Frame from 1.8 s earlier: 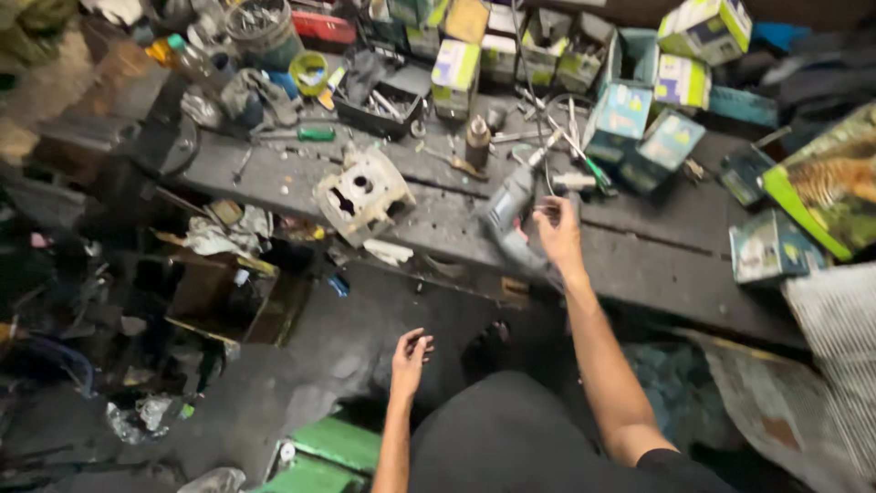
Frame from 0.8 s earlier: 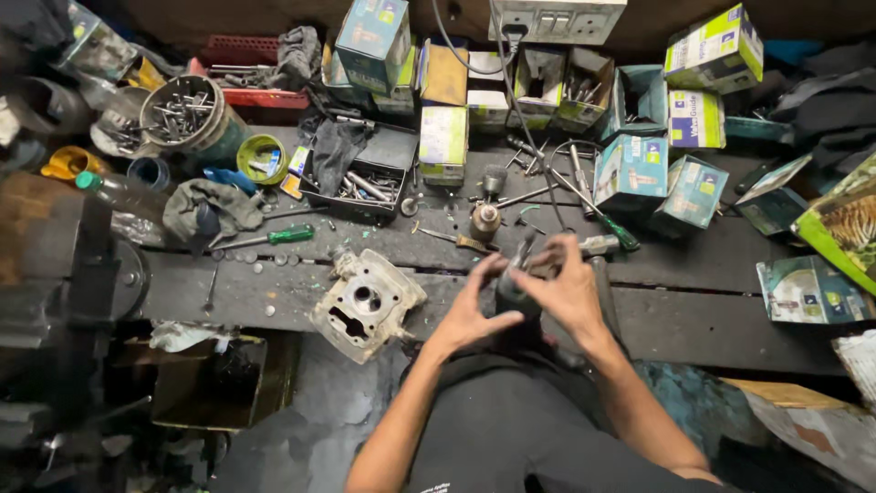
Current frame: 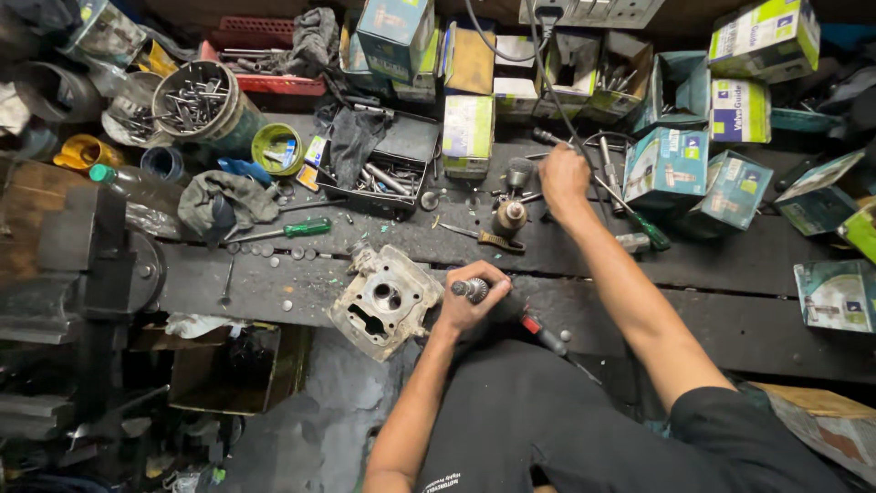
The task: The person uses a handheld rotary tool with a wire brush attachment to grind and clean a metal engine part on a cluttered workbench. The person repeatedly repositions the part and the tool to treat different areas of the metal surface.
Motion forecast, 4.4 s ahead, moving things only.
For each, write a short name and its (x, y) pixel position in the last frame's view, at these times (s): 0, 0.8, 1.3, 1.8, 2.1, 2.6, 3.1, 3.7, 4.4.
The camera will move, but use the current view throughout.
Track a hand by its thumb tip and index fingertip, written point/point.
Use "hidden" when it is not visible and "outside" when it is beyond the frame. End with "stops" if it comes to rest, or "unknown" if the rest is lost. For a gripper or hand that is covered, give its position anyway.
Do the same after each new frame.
grey electric drill: (501, 304) (518, 280) (518, 282) (515, 282) (510, 282) (514, 266) (509, 269) (489, 274) (504, 262)
metal chuck key: (550, 162) (553, 235) (528, 246) (522, 247) hidden hidden hidden hidden (507, 241)
small grinding bit: (461, 289) (505, 231) (508, 228) (503, 235) (499, 237) (492, 240) (490, 229) (488, 221) (486, 210)
left hand: (504, 283)/(501, 286) (507, 269)/(508, 243) (512, 263)/(505, 246) (509, 267)/(503, 247) (512, 276)/(495, 255) (526, 266)/(499, 238) (518, 265)/(500, 240) (484, 256)/(466, 238) (490, 246)/(493, 226)
right hand: (552, 158)/(563, 157) (544, 245)/(540, 239) (536, 236)/(534, 242) (527, 242)/(529, 253) (512, 212)/(519, 230) (531, 194)/(517, 205) (522, 210)/(503, 207) (476, 247)/(478, 235) (506, 240)/(509, 240)

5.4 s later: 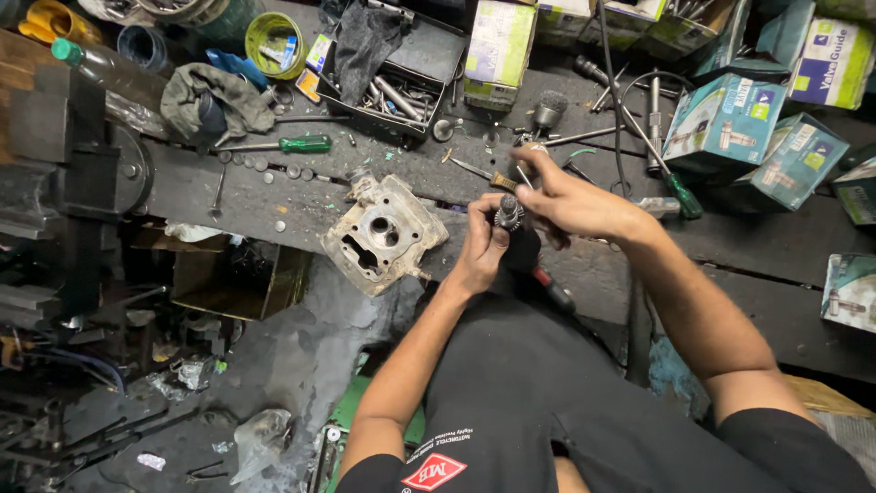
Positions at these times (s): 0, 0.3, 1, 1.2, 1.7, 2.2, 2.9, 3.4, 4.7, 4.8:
metal chuck key: (527, 185) (542, 188) (577, 194) (586, 196) (569, 207) (550, 219) stops
small grinding bit: (508, 205) (509, 204) (509, 202) (511, 198) (511, 208) (591, 178) (593, 167) (595, 159) stops
wire cup brush: (547, 111) (547, 111) (547, 111) (547, 111) (547, 111) (547, 111) (547, 111) (573, 84) (514, 211) (515, 212)
left hand: (505, 232)/(506, 203) (509, 232)/(508, 201) (515, 240)/(488, 189) (507, 221)/(506, 181) (512, 225)/(509, 196) (506, 233)/(517, 202) (515, 244)/(489, 189) (518, 231)/(512, 192) (516, 234)/(513, 197) (514, 236)/(513, 200)
right hand: (524, 189)/(517, 177) (513, 143)/(527, 185) (579, 220)/(579, 202) (603, 187)/(598, 183) (508, 223)/(505, 193) (588, 186)/(604, 182) (556, 113)/(583, 84) (556, 103)/(589, 68) (515, 233)/(510, 196) (516, 238)/(509, 200)

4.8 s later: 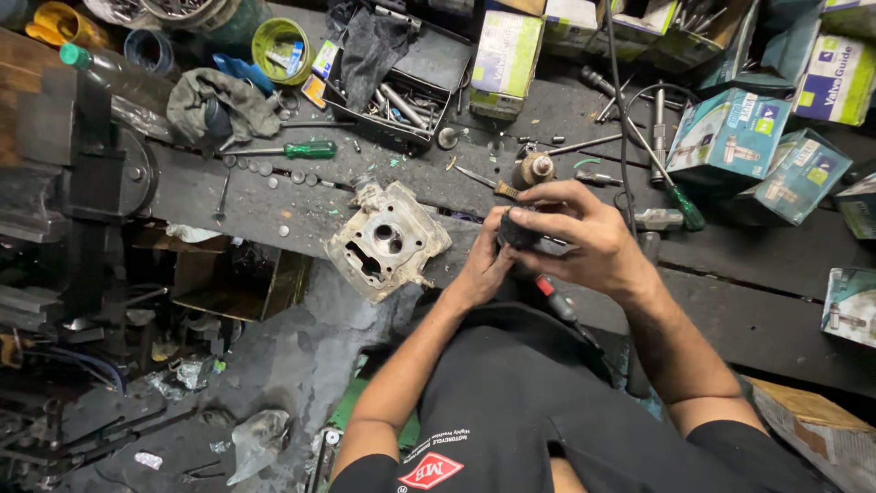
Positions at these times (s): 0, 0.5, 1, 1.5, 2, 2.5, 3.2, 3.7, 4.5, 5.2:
grey electric drill: (526, 266) (531, 263) (528, 248) (527, 252) (518, 251) (534, 253) (537, 262) (540, 249) (537, 252) (535, 258)
metal chuck key: (553, 233) (553, 233) (553, 233) (553, 233) (553, 233) (553, 233) (570, 229) (597, 202) (584, 213) (563, 219)
wire cup brush: (519, 227) (514, 225) (511, 209) (509, 217) (492, 227) (504, 230) (505, 235) (523, 219) (517, 224) (513, 228)
left hand: (517, 250)/(516, 213) (521, 235)/(529, 219) (520, 230)/(527, 219) (521, 233)/(528, 221) (511, 245)/(514, 225) (506, 238)/(521, 221) (525, 254)/(520, 232) (522, 246)/(526, 223) (506, 242)/(518, 213) (497, 241)/(515, 215)
right hand: (519, 253)/(513, 216) (555, 239)/(558, 182) (536, 271)/(540, 256) (541, 274)/(543, 248) (531, 275)/(537, 252) (558, 243)/(560, 225) (562, 241)/(574, 225) (615, 205)/(582, 197) (571, 233)/(573, 230) (545, 233)/(547, 224)

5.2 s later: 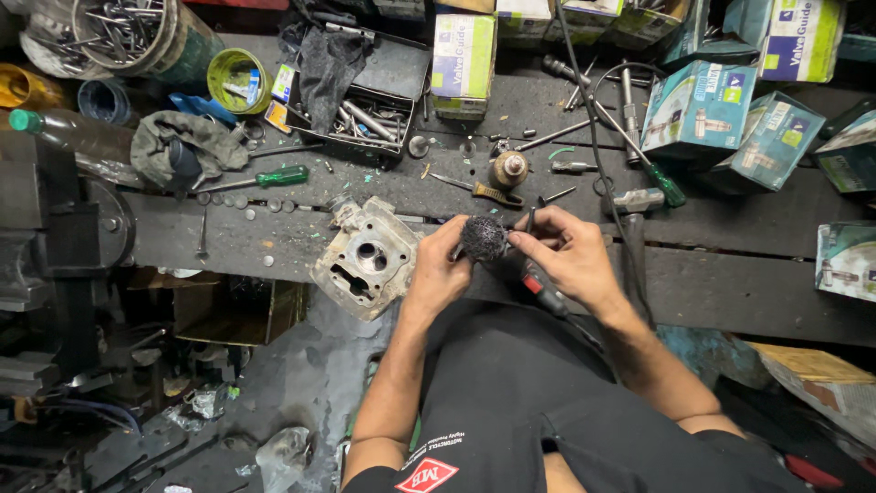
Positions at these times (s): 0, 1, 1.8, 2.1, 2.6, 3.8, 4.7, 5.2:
grey electric drill: (509, 266) (509, 264) (484, 277) (500, 273) (495, 272) (486, 285) (484, 296) (486, 289)
metal chuck key: (524, 230) (527, 246) (489, 275) (503, 274) (500, 270) (494, 276) (481, 305) (487, 294)
wire cup brush: (482, 238) (481, 234) (455, 266) (465, 257) (462, 254) (447, 265) (446, 275) (447, 267)
left hand: (469, 253)/(483, 225) (535, 265)/(513, 233) (502, 286)/(480, 257) (520, 277)/(493, 256) (517, 270)/(493, 253) (506, 272)/(474, 267) (499, 282)/(476, 273) (499, 283)/(485, 266)
right hand: (517, 238)/(519, 228) (540, 197)/(525, 195) (478, 210)/(464, 199) (488, 200)/(473, 194) (482, 181)/(472, 163) (541, 211)/(520, 182) (473, 199)/(463, 197) (473, 202)/(475, 211)

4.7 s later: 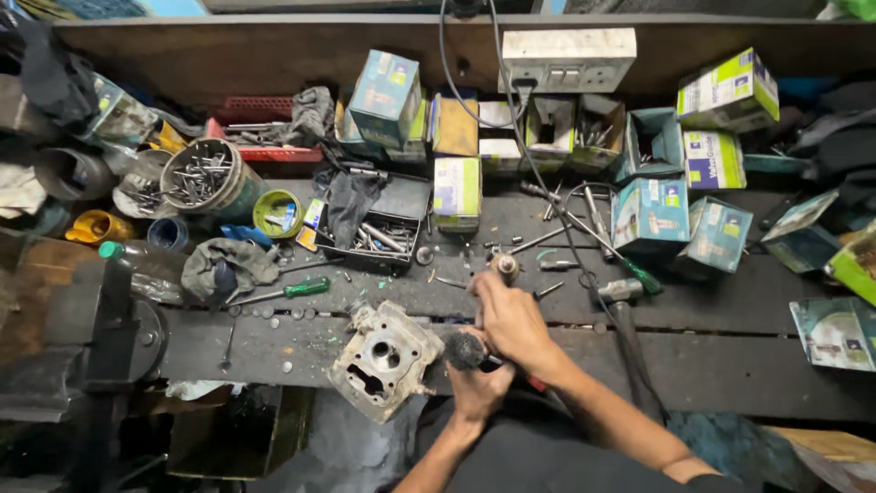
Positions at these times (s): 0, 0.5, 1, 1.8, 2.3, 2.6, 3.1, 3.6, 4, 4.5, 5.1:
grey electric drill: (500, 367) (501, 360) (498, 358) (504, 358) (506, 358) (502, 357) (504, 352) (506, 355) (500, 349) (516, 346) (536, 374)
metal chuck key: (497, 359) (500, 351) (502, 343) (499, 351) (507, 340) (496, 349) (503, 347) (501, 345) (543, 258) (543, 234) (543, 234)
wire cup brush: (464, 351) (464, 342) (461, 343) (467, 342) (465, 340) (465, 338) (468, 341) (471, 334) (456, 351) (472, 328) (523, 252)
left hand: (511, 354)/(490, 346) (511, 353)/(497, 339) (513, 349)/(483, 343) (511, 355)/(487, 344) (518, 350)/(490, 343) (511, 355)/(496, 339) (519, 356)/(494, 346) (517, 357)/(495, 330) (506, 347)/(495, 319) (513, 362)/(520, 322) (549, 349)/(548, 316)
right hand: (480, 281)/(472, 282) (481, 275)/(483, 287) (623, 289)/(556, 293) (486, 283)/(487, 286) (756, 395)/(677, 374) (470, 279)/(475, 285) (531, 296)/(505, 289) (513, 349)/(510, 343) (549, 269)/(549, 260) (541, 341)/(549, 336) (578, 437)/(570, 404)

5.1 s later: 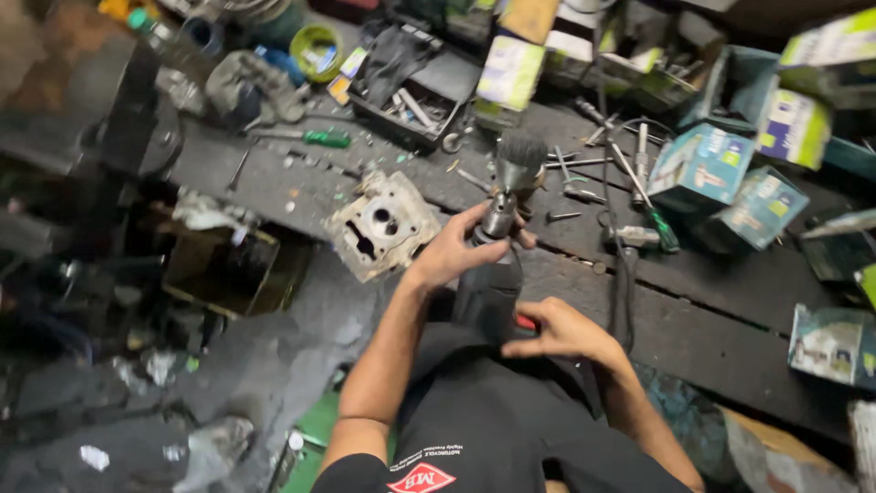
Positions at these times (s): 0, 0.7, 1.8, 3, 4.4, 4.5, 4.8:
grey electric drill: (490, 281) (454, 346) (443, 311) (412, 281) (402, 311) (403, 300) (404, 280)
wire cup brush: (520, 157) (342, 278) (366, 243) (370, 226) (364, 234) stops
left hand: (508, 250)/(519, 223) (404, 318)/(429, 303) (430, 352)/(443, 284) (387, 295)/(398, 223) (376, 342)/(401, 272) (379, 325)/(399, 254) (361, 295)/(379, 222)
right hand: (509, 353)/(513, 325) (481, 392)/(472, 324) (471, 364)/(488, 305) (440, 338)/(464, 264) (402, 360)/(446, 305) (401, 350)/(445, 283) (429, 346)/(467, 274)

